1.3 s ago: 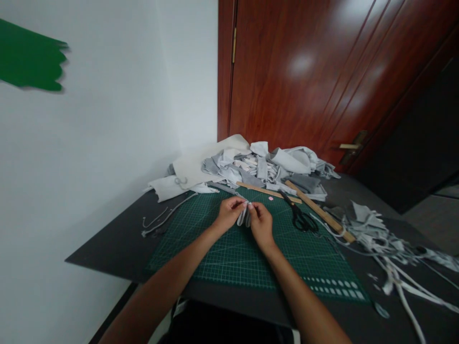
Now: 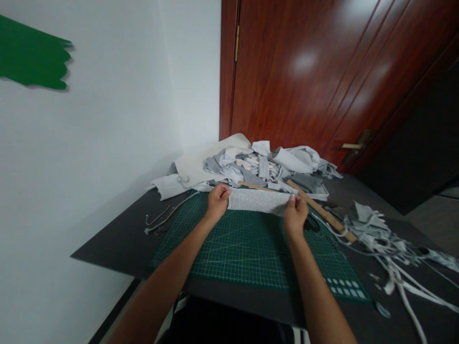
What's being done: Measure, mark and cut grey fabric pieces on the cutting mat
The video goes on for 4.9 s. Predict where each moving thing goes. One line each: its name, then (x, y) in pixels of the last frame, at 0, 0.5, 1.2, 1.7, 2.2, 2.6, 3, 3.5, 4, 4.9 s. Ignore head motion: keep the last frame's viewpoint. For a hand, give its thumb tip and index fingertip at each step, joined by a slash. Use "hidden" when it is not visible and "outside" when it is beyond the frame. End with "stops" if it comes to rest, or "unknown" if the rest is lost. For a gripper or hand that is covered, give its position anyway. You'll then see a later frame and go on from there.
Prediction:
grey rectangular fabric piece: (258, 202) (254, 203) (249, 211) (250, 208) (246, 212) (248, 211) (245, 218) (253, 219) (250, 218) (245, 231)
left hand: (231, 191)/(228, 191) (230, 191)/(227, 189) (232, 196)/(227, 196) (229, 192)/(225, 195) (226, 194)/(224, 191) (226, 197)/(224, 196) (224, 203)/(228, 196) (233, 200)/(235, 202) (239, 215)/(243, 203) (242, 218)/(248, 211)
right hand: (293, 196)/(290, 198) (286, 197)/(284, 199) (277, 198)/(277, 203) (281, 197)/(279, 202) (276, 205)/(273, 206) (279, 207)/(276, 204) (269, 215)/(270, 210) (227, 228)/(236, 213) (228, 229)/(237, 222) (237, 227)/(244, 221)

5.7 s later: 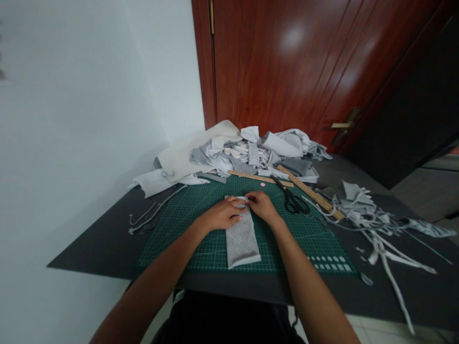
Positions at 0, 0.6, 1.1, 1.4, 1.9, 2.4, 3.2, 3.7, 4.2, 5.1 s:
grey rectangular fabric piece: (242, 231) (241, 231) (241, 232) (241, 231) (241, 231) (241, 231) (241, 232) (238, 225) (232, 216) (230, 207)
left hand: (241, 218)/(249, 213) (241, 220)/(248, 213) (241, 221)/(248, 213) (241, 221)/(247, 214) (241, 220)/(247, 211) (242, 221)/(249, 206) (246, 227)/(249, 209) (243, 221)/(243, 199) (236, 214)/(234, 193) (233, 211)/(239, 201)
right hand: (249, 201)/(244, 198) (248, 201)/(245, 202) (249, 201)/(245, 199) (244, 199)/(242, 201) (246, 201)/(243, 201) (252, 202)/(249, 201) (252, 200)/(244, 197) (237, 200)/(233, 200) (242, 235)/(238, 234) (239, 226)/(231, 228)

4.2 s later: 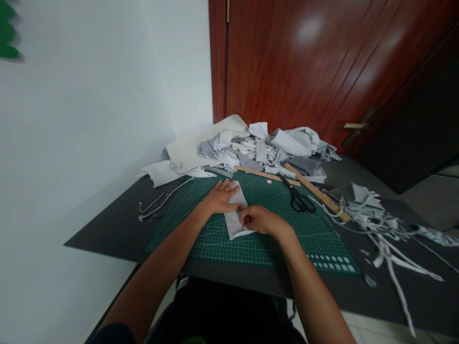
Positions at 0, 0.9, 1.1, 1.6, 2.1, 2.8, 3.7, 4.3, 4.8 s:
grey rectangular fabric piece: (237, 210) (235, 201) (236, 201) (236, 202) (237, 200) (238, 204) (235, 212) stops
left hand: (240, 208)/(240, 188) (238, 205)/(244, 196) (241, 205)/(244, 194) (240, 204)/(244, 194) (241, 226)/(244, 210) (245, 254)/(250, 228) (249, 261)/(254, 241) (250, 269)/(254, 251) (251, 272)/(254, 250)
right hand: (247, 228)/(242, 227) (244, 220)/(236, 222) (236, 229)/(232, 227) (243, 226)/(234, 230) (246, 225)/(243, 220) (252, 205)/(250, 209) (246, 231)/(244, 227) (248, 236)/(247, 231) (248, 239)/(247, 234)

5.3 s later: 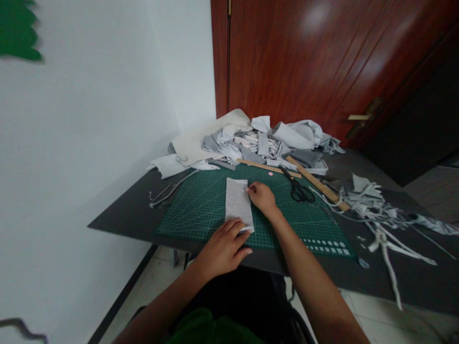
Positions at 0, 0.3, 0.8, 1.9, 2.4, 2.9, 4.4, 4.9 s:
left hand: (249, 251)/(252, 236) (250, 253)/(254, 236) (251, 254)/(255, 232) (250, 249)/(255, 231) (243, 230)/(248, 235) (248, 231)/(247, 219) (233, 230)/(241, 234) (232, 242)/(239, 237)
right hand: (248, 189)/(249, 190) (244, 205)/(250, 207) (253, 217)/(253, 215) (255, 227)/(250, 230) (257, 234)/(250, 230) (252, 225)/(248, 227) (250, 225)/(247, 230) (245, 235)/(246, 237)

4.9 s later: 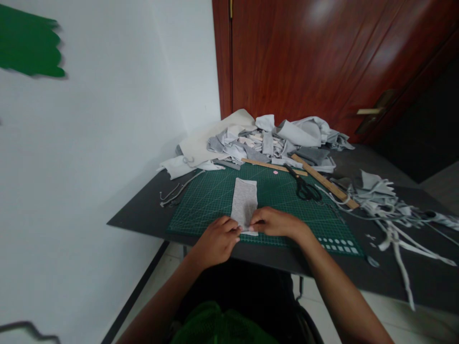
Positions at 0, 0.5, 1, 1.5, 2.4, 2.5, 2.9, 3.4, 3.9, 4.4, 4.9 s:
wooden ruler: (323, 181) (323, 181) (323, 181) (320, 182) (346, 151) (347, 150) (303, 162) (251, 215) (246, 214) (249, 212) (249, 211)
left hand: (237, 239)/(245, 234) (246, 228)/(242, 234) (247, 221)/(249, 204) (252, 227)/(250, 205) (255, 232)/(250, 207) (255, 232)/(250, 207) (255, 233)/(250, 206) (257, 234)/(237, 199) (253, 229)/(239, 202) (255, 231)/(239, 204) (255, 233)/(245, 206)
right hand: (250, 232)/(251, 234) (248, 237)/(250, 233) (249, 229)/(254, 229) (327, 185)/(328, 186) (346, 172)/(345, 171) (343, 170)/(341, 171) (296, 174)/(296, 183) (249, 220)/(252, 215) (245, 224)/(239, 216) (241, 219)/(241, 206) (252, 216)/(242, 207)

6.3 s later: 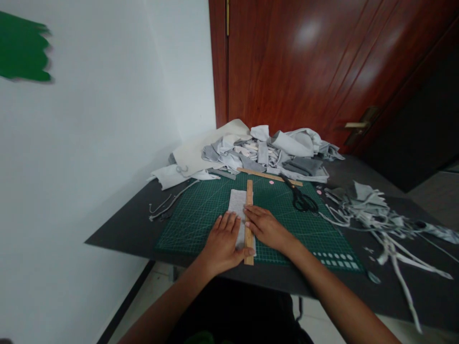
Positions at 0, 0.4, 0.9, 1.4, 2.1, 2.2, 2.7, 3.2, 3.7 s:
small pink tailor's chalk: (271, 182) (271, 182) (271, 182) (271, 182) (271, 182) (271, 182) (267, 186) (252, 188) (244, 194)
left hand: (253, 249)/(241, 220) (251, 217)/(247, 208) (253, 227)/(248, 204) (255, 246)/(249, 205) (254, 245)/(249, 206) (254, 244)/(249, 206) (255, 245)/(250, 206) (256, 245)/(249, 206) (256, 247)/(247, 210)
right hand: (246, 224)/(241, 211) (249, 224)/(241, 217) (251, 228)/(243, 218) (257, 213)/(246, 202) (271, 189)/(269, 180) (271, 188)/(267, 180) (269, 187)/(266, 187) (252, 188)/(250, 189) (245, 198)/(241, 199)

